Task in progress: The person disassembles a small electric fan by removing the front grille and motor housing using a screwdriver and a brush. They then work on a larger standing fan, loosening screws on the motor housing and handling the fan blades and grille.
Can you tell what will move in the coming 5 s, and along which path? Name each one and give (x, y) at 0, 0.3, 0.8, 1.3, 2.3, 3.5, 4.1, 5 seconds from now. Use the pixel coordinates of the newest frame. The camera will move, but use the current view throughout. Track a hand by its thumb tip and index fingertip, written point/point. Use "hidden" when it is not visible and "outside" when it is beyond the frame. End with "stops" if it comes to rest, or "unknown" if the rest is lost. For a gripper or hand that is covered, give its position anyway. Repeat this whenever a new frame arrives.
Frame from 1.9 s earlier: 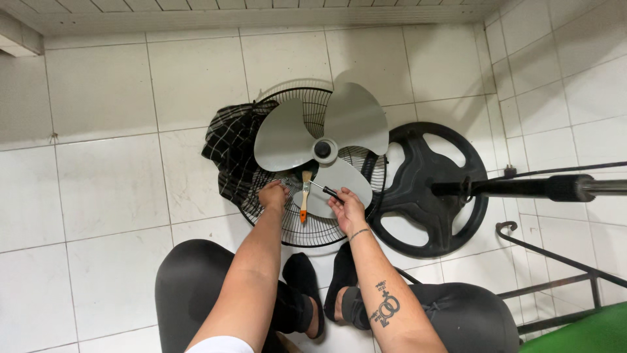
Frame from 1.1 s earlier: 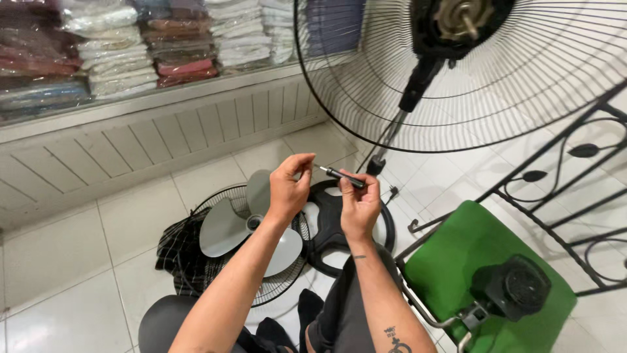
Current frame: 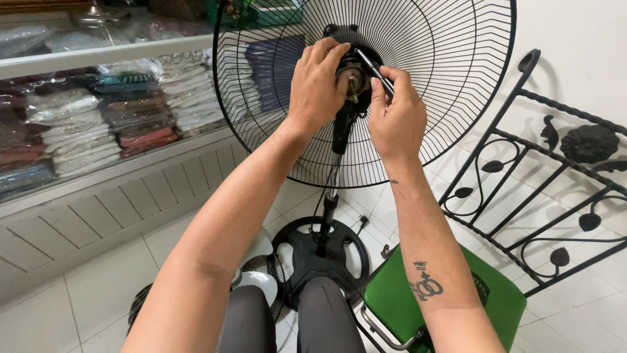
black-handled screwdriver: (374, 71) (373, 67) (364, 55) (371, 53) (373, 56) (391, 51) (390, 57) (388, 48)
left hand: (344, 75)/(344, 45) (347, 76)/(348, 46) (343, 83)/(344, 56) (332, 72)/(331, 44) (252, 113)/(258, 112) (252, 101)/(259, 108) (245, 99)/(251, 106) (247, 97)/(254, 102)
right hand: (375, 80)/(383, 72) (373, 76)/(383, 70) (364, 56)/(376, 61) (373, 73)/(387, 63) (378, 71)/(386, 66) (391, 56)/(401, 44) (393, 67)/(404, 50) (396, 53)/(403, 45)

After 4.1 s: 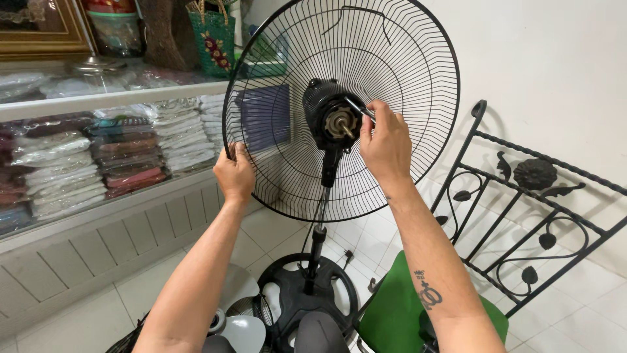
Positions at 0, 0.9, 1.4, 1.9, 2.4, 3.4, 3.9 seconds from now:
right hand: (363, 116)/(371, 104) (365, 106)/(371, 100) (362, 112)/(368, 104) (369, 96)/(372, 103) (359, 114)/(370, 112) (364, 116)/(371, 118) (365, 115)/(372, 113)

